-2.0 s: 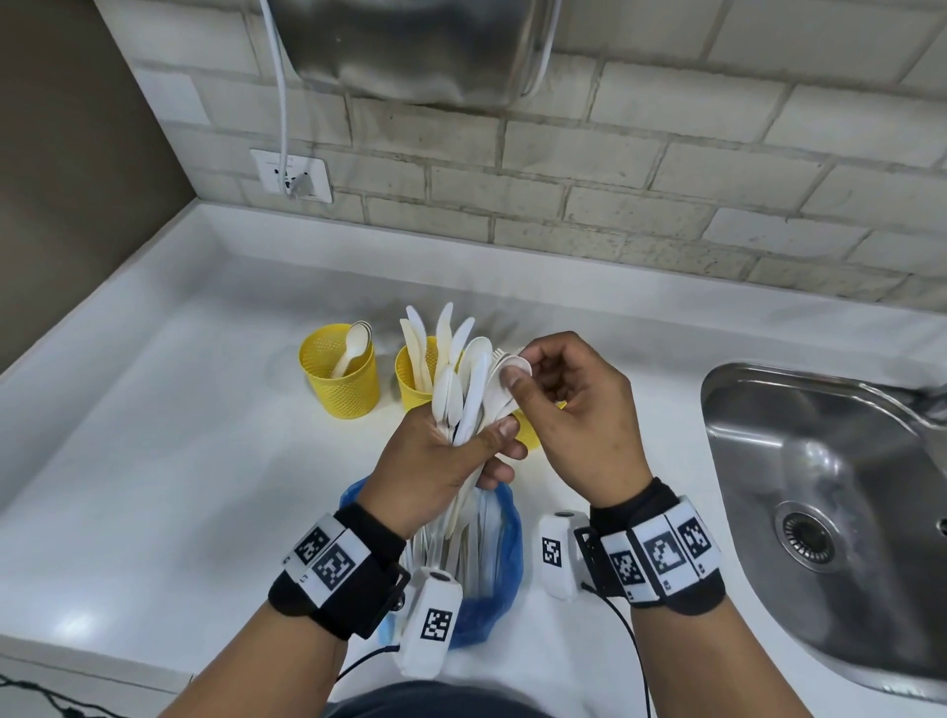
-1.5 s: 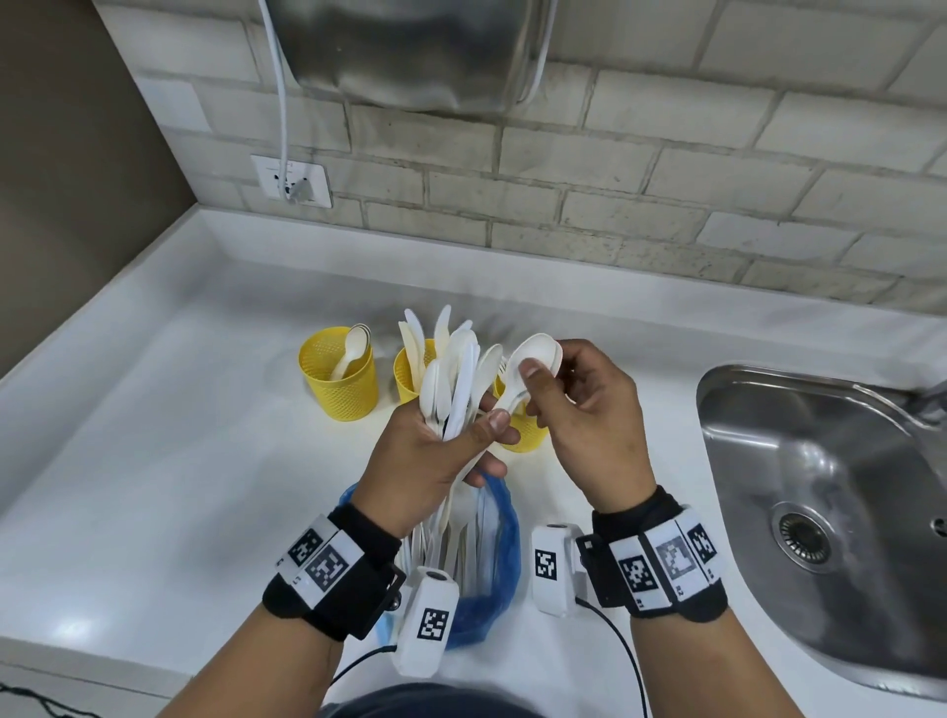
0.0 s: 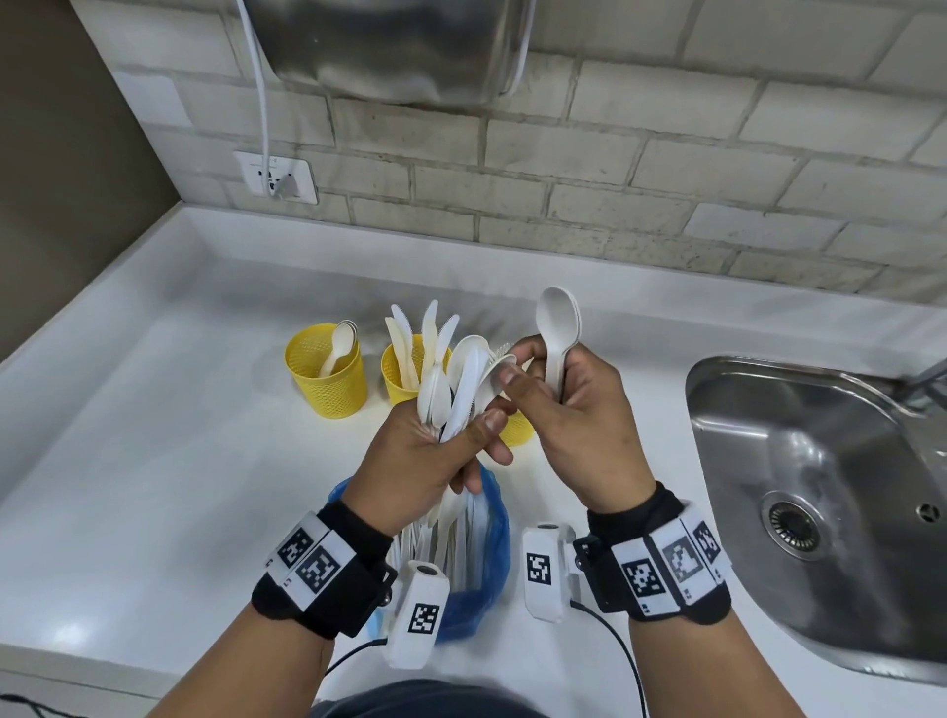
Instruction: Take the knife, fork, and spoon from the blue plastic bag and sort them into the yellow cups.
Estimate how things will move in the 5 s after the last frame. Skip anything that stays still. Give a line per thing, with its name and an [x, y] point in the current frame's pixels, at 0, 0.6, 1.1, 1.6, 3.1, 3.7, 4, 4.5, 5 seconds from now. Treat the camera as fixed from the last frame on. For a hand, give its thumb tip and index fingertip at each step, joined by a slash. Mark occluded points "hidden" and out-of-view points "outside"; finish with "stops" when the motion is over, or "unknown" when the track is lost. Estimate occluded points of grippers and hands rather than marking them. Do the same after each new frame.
bunch of white plastic spoons: [558, 338] [550, 355] [623, 323] [576, 329] [314, 345] [309, 334] [311, 326] [337, 323] [391, 303]
small bunch of white plastic cutlery: [454, 403] [444, 396] [440, 396] [442, 413] [259, 391] [271, 376] [288, 371] [288, 366] [308, 369]
left hand: [493, 410]/[503, 415] [487, 398]/[500, 402] [477, 400]/[501, 414] [480, 419]/[501, 444] [294, 408]/[306, 417] [310, 390]/[317, 400] [316, 388]/[327, 394] [310, 383]/[325, 378] [317, 402]/[329, 392]
right hand: [509, 367]/[519, 366] [509, 367]/[502, 382] [594, 320]/[578, 339] [518, 337]/[537, 380] [272, 394]/[292, 390] [271, 374]/[287, 379] [269, 368]/[279, 371] [275, 360]/[294, 366] [333, 323]/[327, 340]

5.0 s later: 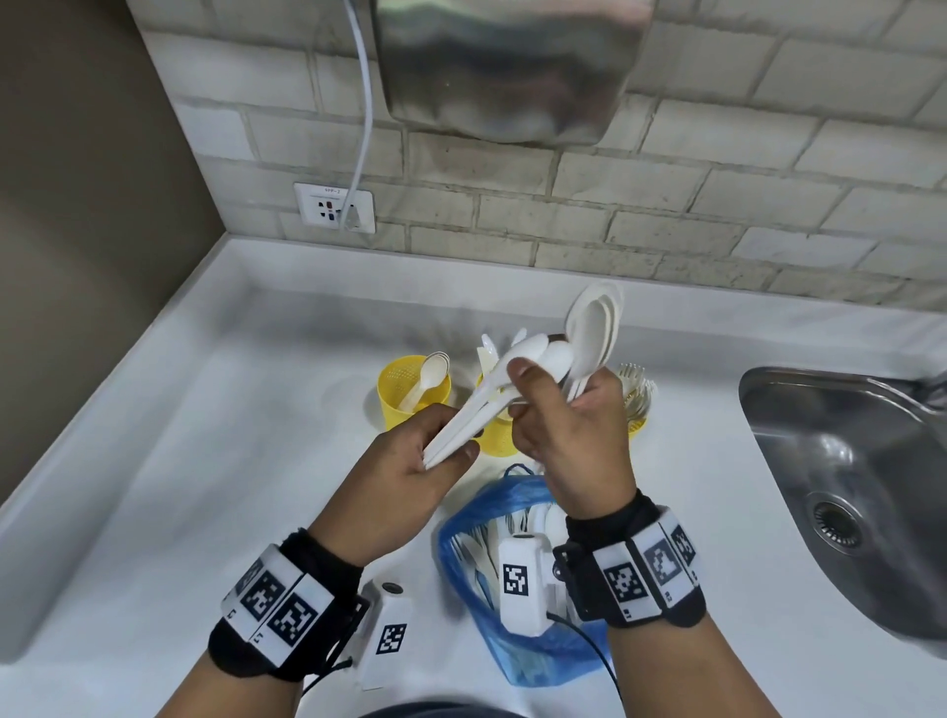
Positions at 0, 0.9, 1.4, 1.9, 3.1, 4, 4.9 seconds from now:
bunch of white plastic spoons: [587, 343] [554, 348] [574, 349] [562, 352] [563, 364] [626, 367] [610, 385]
small bunch of white plastic cutlery: [476, 410] [464, 407] [457, 402] [476, 409] [498, 399] [495, 346] [519, 374]
left hand: [472, 442]/[480, 431] [482, 436]/[484, 441] [469, 417]/[483, 439] [487, 436]/[496, 460] [492, 412]/[504, 432] [507, 355]/[505, 343] [524, 357]/[511, 347]
right hand: [513, 364]/[524, 383] [492, 365]/[513, 395] [509, 370]/[526, 365] [512, 353]/[505, 379] [505, 377]/[510, 405] [582, 371]/[597, 396] [589, 383]/[578, 380]

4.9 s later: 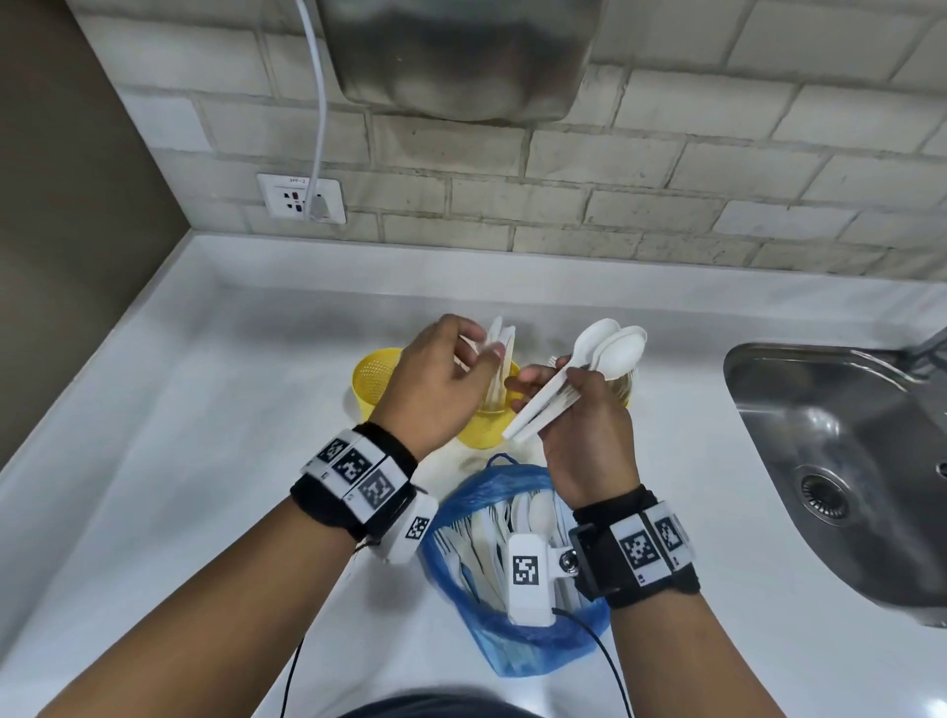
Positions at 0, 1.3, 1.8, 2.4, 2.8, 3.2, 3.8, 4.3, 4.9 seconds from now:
bunch of white plastic spoons: [587, 370] [440, 338] [394, 370] [397, 384] stops
blue plastic bag: [512, 569] [512, 569] [512, 569] [512, 569] [512, 569] [512, 569] [518, 587] [512, 576] [508, 568]
yellow mesh cup: [380, 385] [392, 398] [397, 420] [406, 417] stops
left hand: [496, 345]/[483, 336] [416, 424]/[359, 337] [404, 424]/[384, 391] [425, 419]/[389, 373] [429, 418]/[387, 374] [431, 428]/[388, 373] [493, 554]/[482, 535] [504, 623]/[478, 628] [517, 582]/[463, 564]
right hand: [563, 369]/[552, 367] [406, 338]/[431, 337] [376, 380]/[394, 366] [491, 403]/[487, 392] [482, 412]/[485, 411] [486, 421]/[489, 414] [541, 495]/[543, 503] [548, 569]/[566, 578] [526, 577]/[558, 593]

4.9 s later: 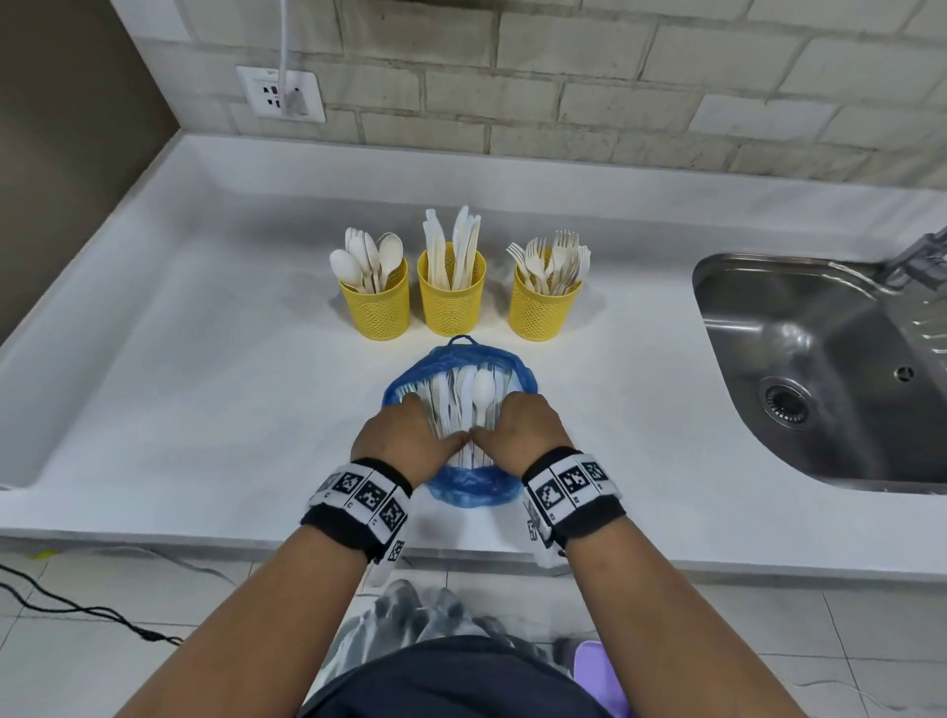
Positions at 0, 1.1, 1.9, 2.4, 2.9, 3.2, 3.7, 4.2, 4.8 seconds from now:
left hand: [466, 431]/[423, 421] [459, 434]/[449, 428] [468, 433]/[435, 401] [466, 434]/[427, 399] [465, 433]/[432, 402] [467, 431]/[425, 394] [467, 424]/[429, 396] [471, 427]/[436, 391] [479, 419]/[446, 388]
right hand: [474, 426]/[499, 436] [477, 434]/[503, 438] [493, 414]/[480, 424] [505, 425]/[524, 442] [491, 431]/[513, 431] [497, 427]/[518, 436] [496, 423]/[515, 430] [497, 417]/[513, 428] [483, 418]/[493, 419]

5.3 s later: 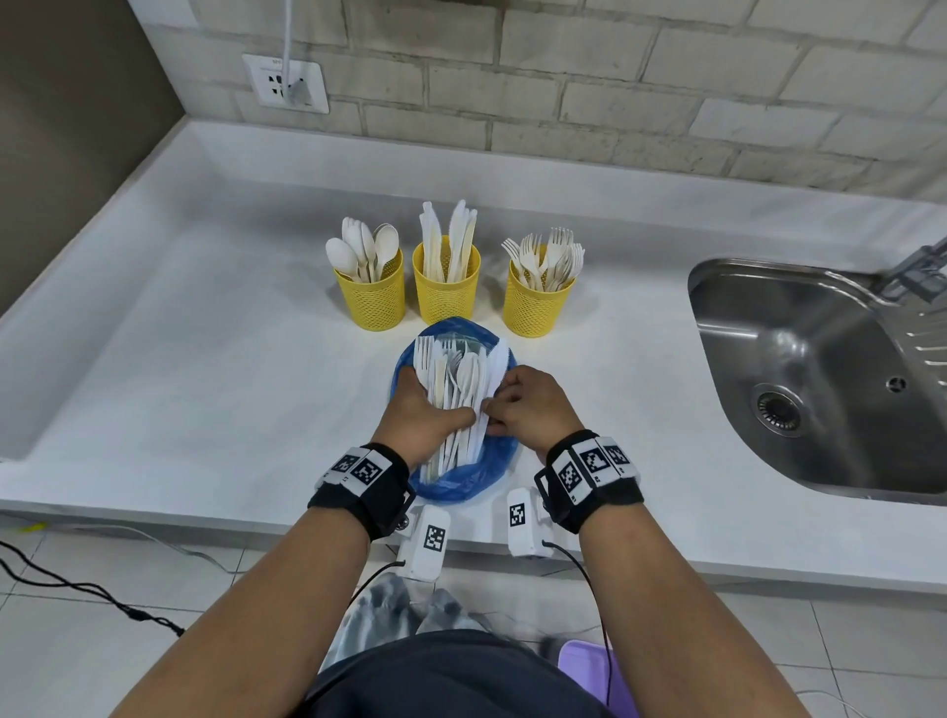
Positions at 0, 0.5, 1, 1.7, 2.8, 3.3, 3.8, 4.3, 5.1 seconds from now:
large bunch of white plastic cutlery: [454, 400] [452, 398] [454, 397] [459, 387] [476, 372] [470, 362] [479, 330] [481, 315] [484, 305]
left hand: [475, 414]/[442, 376] [482, 408]/[445, 370] [488, 406]/[476, 377] [492, 404]/[483, 392] [500, 403]/[499, 381] [499, 369]/[498, 353] [521, 353]/[525, 334] [534, 350]/[483, 293] [532, 332]/[524, 305]
right hand: [484, 409]/[498, 399] [484, 402]/[483, 392] [482, 392]/[490, 378] [481, 361]/[484, 363] [496, 300]/[480, 286] [513, 315]/[523, 280] [447, 410]/[437, 379] [472, 362]/[457, 348] [459, 363]/[453, 324]

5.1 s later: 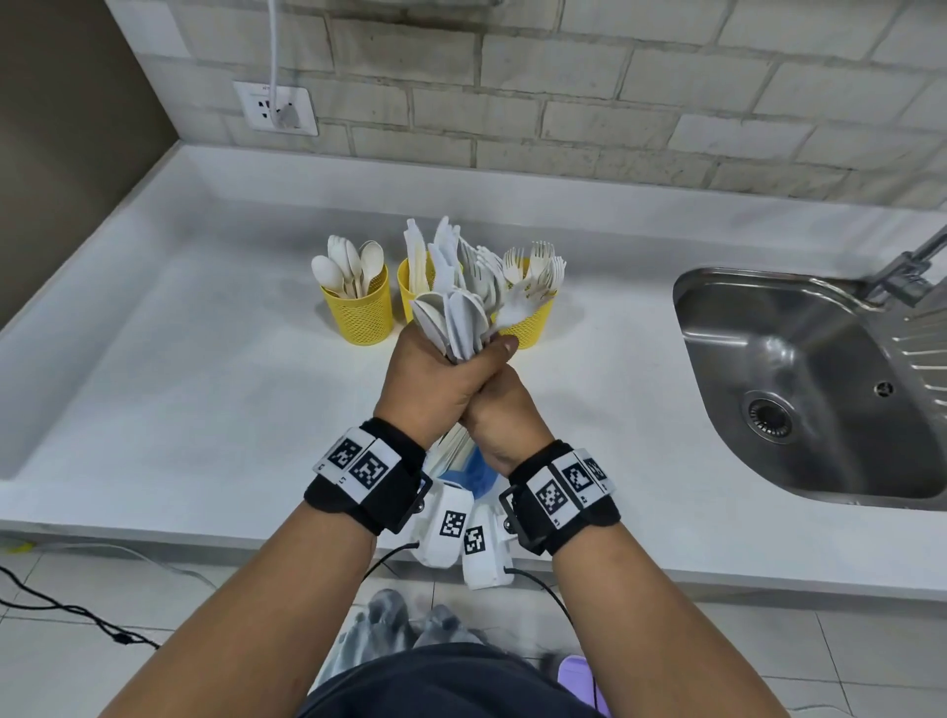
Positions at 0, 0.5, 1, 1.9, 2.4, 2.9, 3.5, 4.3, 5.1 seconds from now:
large bunch of white plastic cutlery: [460, 318] [457, 320] [442, 311] [382, 271] [340, 264] [357, 275] [347, 287] [335, 275] [341, 278]
white plastic knife: hidden hidden hidden hidden hidden hidden [350, 241] [314, 190] [441, 156]
left hand: [507, 343]/[497, 318] [506, 354]/[501, 329] [482, 337]/[484, 317] [403, 288]/[406, 266] [362, 283]/[350, 237] [347, 282]/[348, 248] [336, 286]/[346, 267] [328, 283]/[325, 248] [339, 285]/[340, 256]
right hand: [439, 375]/[432, 337] [492, 336]/[454, 326] [491, 326]/[472, 326] [428, 213]/[428, 176] [404, 193]/[377, 184] [369, 217]/[357, 202] [348, 220]/[338, 210] [334, 188]/[314, 169] [458, 110]/[434, 115]

